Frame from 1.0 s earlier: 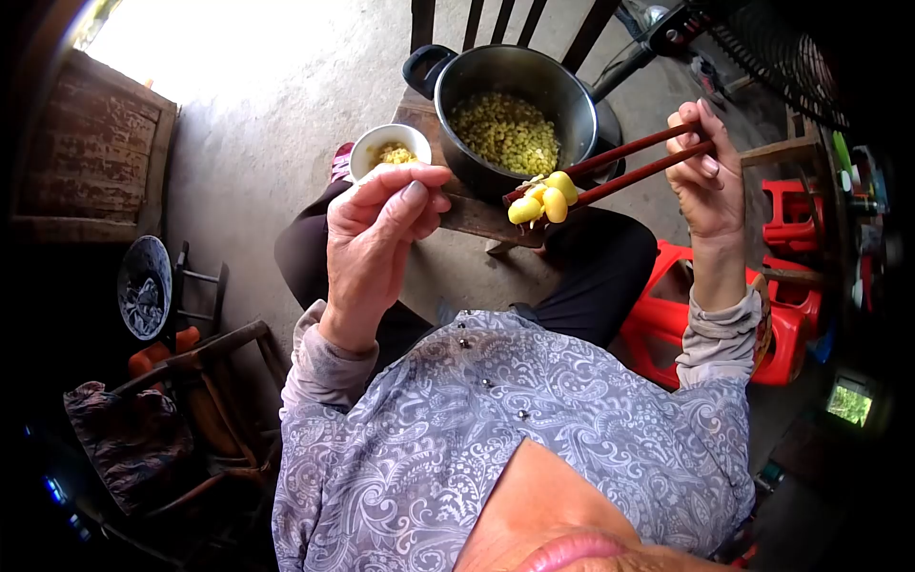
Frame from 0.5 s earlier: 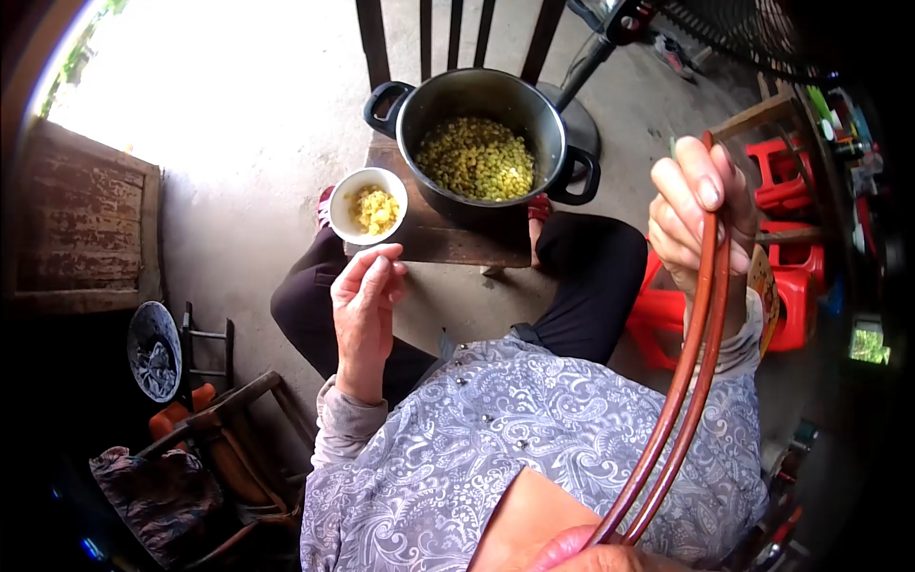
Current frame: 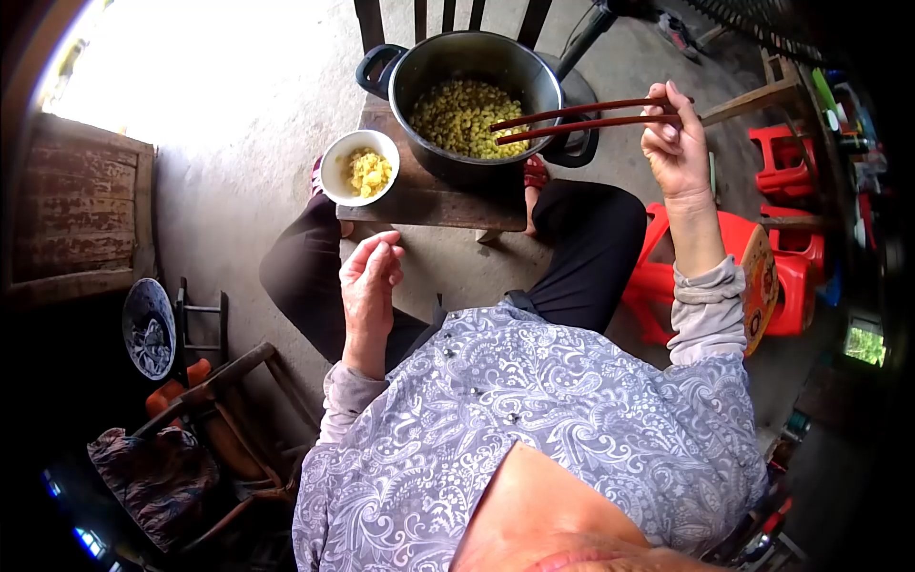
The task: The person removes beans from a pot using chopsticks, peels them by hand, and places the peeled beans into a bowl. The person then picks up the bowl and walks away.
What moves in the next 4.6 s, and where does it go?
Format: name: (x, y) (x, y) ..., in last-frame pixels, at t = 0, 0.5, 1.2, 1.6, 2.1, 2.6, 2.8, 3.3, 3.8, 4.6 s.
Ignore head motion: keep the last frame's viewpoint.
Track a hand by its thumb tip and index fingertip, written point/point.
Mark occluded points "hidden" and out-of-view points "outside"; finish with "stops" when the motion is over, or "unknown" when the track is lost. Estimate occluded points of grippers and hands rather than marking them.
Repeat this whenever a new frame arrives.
pair of red-brown chopsticks: (589, 117) (690, 359) (577, 223) (624, 277) (707, 300) (479, 231) (583, 148) (579, 109) (522, 167) (559, 182)
small white bowl of yellow food: (359, 167) (359, 167) (359, 167) (359, 167) (359, 167) (359, 167) (361, 168) (321, 162) (297, 177) (285, 179)
black two-handled pot of beans: (475, 106) (475, 106) (475, 106) (475, 106) (475, 106) (475, 106) (475, 106) (478, 107) (450, 121) (430, 110)
left hand: (383, 244)/(393, 233) (393, 245)/(403, 236) (445, 268)/(444, 248) (438, 263)/(428, 230) (250, 182)/(235, 166) (317, 156)/(329, 155) (333, 161)/(343, 160) (295, 165)/(305, 161) (267, 182)/(281, 175) (281, 203)/(271, 191)
right hand: (673, 84)/(653, 90) (808, 174)/(781, 199) (644, 180)/(616, 197) (662, 256)/(634, 254) (856, 316)/(786, 265) (443, 194)/(449, 212) (544, 114)/(543, 140) (577, 128)/(582, 123) (518, 191)/(530, 177) (501, 229)/(497, 212)

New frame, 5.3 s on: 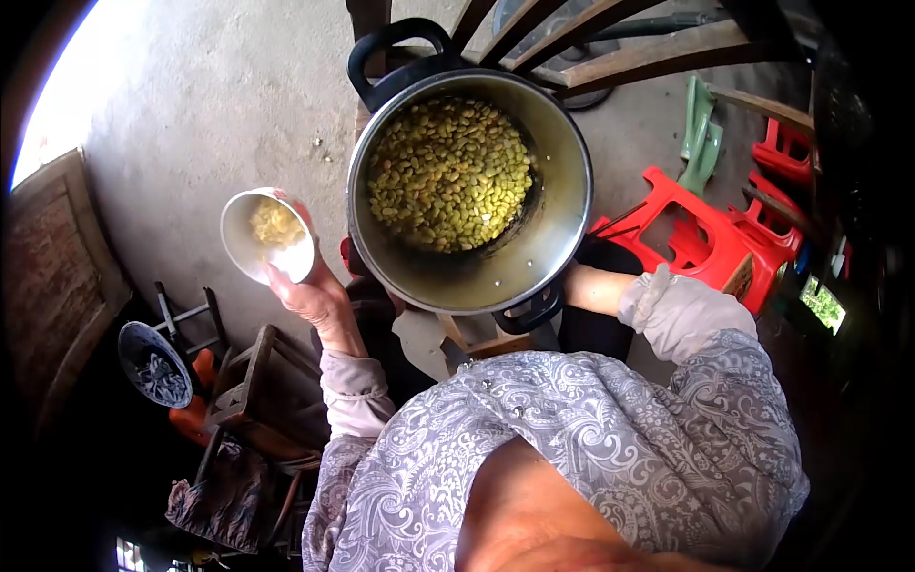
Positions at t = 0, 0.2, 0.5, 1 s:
pair of red-brown chopsticks: (603, 233) (589, 220) (623, 263) hidden
small white bowl of yellow food: (269, 236) (292, 288) (283, 452) outside
left hand: (262, 263)/(263, 232) (282, 312)/(280, 282) (278, 478)/(256, 436) outside
right hand: (527, 254)/(521, 244) (513, 253)/(510, 243) (563, 302)/(565, 295) (686, 383)/(688, 377)

